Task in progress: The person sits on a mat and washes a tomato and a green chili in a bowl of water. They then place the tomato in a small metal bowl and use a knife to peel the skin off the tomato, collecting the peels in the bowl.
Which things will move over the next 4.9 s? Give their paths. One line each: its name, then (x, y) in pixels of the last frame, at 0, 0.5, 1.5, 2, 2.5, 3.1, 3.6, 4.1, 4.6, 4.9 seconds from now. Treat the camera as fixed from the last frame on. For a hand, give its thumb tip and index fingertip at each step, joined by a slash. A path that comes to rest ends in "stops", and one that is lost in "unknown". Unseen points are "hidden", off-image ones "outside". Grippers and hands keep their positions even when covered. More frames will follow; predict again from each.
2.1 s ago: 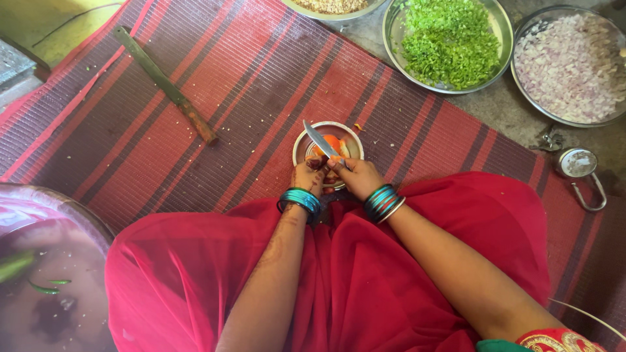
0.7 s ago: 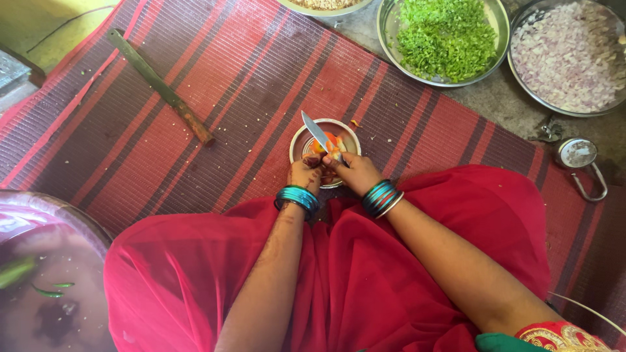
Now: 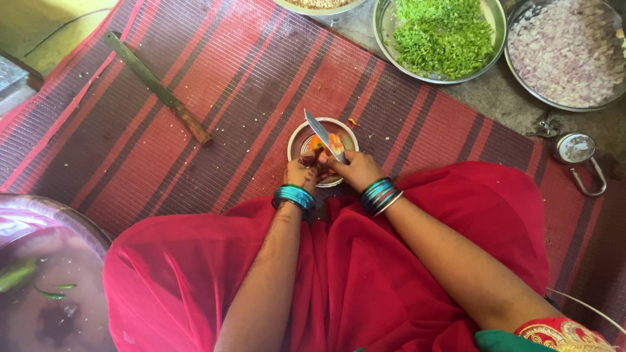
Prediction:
cut tomato piece: (320, 156) (314, 154) (316, 153) (317, 155) (324, 160) (314, 159) (306, 153) (307, 150) stops
left hand: (323, 163)/(324, 151) (323, 162)/(326, 159) (323, 157)/(323, 152) (324, 157)/(324, 151) (321, 165)/(325, 158) (312, 170)/(308, 159) (315, 163)/(313, 153) (315, 160)/(314, 149) (319, 162)/(319, 156) (321, 162)/(318, 159)
right hand: (324, 159)/(341, 169) (323, 157)/(337, 174) (323, 157)/(342, 171) (326, 152)/(330, 172) (341, 135)/(349, 173) (342, 140)/(347, 171) (329, 157)/(338, 166) (334, 151)/(337, 161) (323, 155)/(338, 174) (324, 154)/(331, 171)

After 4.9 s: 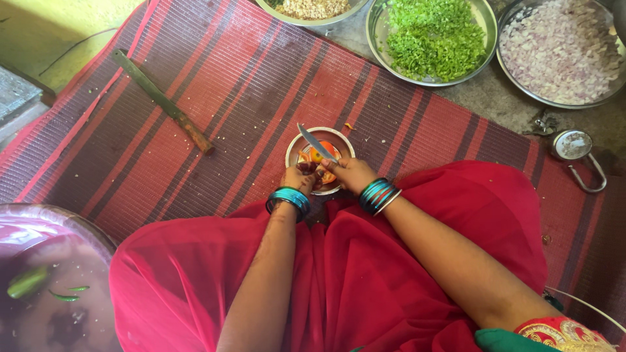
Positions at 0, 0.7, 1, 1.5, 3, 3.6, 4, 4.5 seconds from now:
left hand: (321, 169)/(318, 166) (321, 170)/(323, 168) (322, 168)/(324, 166) (322, 168)/(326, 166) (319, 170)/(323, 165) (318, 168)/(320, 163) (318, 174)/(317, 167) (296, 168)/(293, 159)
right hand: (323, 161)/(330, 178) (322, 163)/(331, 179) (320, 164)/(337, 176) (321, 163)/(331, 173) (319, 162)/(340, 170) (319, 163)/(341, 170) (318, 165)/(337, 177) (322, 164)/(332, 177)

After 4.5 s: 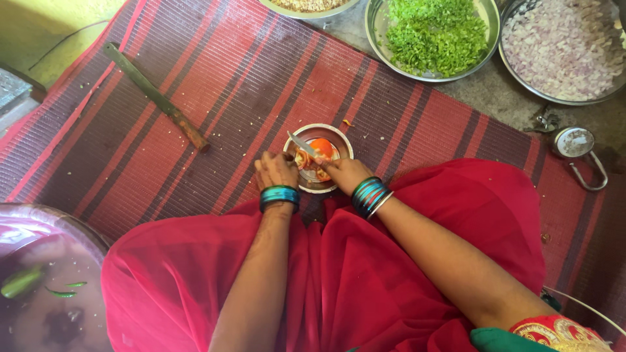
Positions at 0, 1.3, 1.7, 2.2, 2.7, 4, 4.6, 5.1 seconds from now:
cut tomato piece: (301, 159) (316, 163) stops
left hand: (293, 166)/(290, 156) (314, 171)/(316, 170) (322, 171)/(323, 173) (312, 175)/(312, 170) (320, 172)/(319, 173) (307, 170)/(308, 166) (319, 168)/(324, 167) (317, 171)/(323, 165)

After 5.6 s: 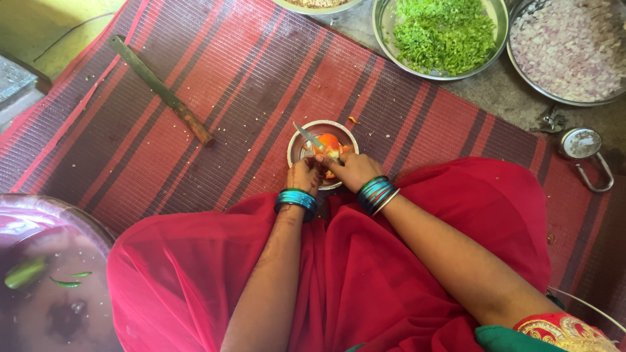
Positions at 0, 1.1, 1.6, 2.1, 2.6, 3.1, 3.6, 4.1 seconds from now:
small steel-bladed knife: (314, 141) (309, 147) (331, 141) (328, 140) (337, 126) (316, 141) stops
cut tomato piece: (319, 156) (319, 163) (330, 168) (315, 166) (320, 152) stops
left hand: (320, 159)/(321, 162) (309, 165)/(308, 155) (325, 179)/(322, 156) (315, 168)/(302, 157) (326, 161)/(328, 157) stops
right hand: (321, 156)/(339, 172) (323, 150)/(336, 170) (350, 132)/(353, 168) (340, 162)/(348, 147) (339, 142)/(339, 158) (328, 153)/(335, 167) (325, 155)/(338, 171) (324, 158)/(345, 170)

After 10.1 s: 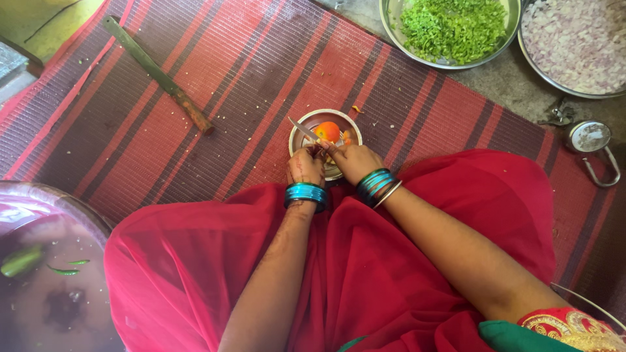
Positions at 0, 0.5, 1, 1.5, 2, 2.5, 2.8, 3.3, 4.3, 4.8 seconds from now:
small steel-bladed knife: (309, 133) (312, 135) (325, 129) (324, 122) (316, 123) (310, 129) (312, 136) (309, 138) (356, 95) (354, 94)
left hand: (321, 151)/(318, 149) (319, 157)/(317, 145) (317, 165)/(309, 145) (320, 167)/(314, 147) (306, 143)/(314, 144) (310, 140)/(317, 142) (309, 140)/(315, 141) (309, 143)/(313, 141) (313, 147)/(310, 139) (313, 149)/(313, 141)
right hand: (325, 145)/(336, 163) (328, 140)/(341, 158) (337, 147)/(339, 155) (337, 144)/(342, 134) (322, 153)/(337, 140) (317, 164)/(334, 148) (317, 161)/(337, 158) (319, 158)/(335, 162) (353, 127)/(364, 122) (353, 130)/(356, 108)

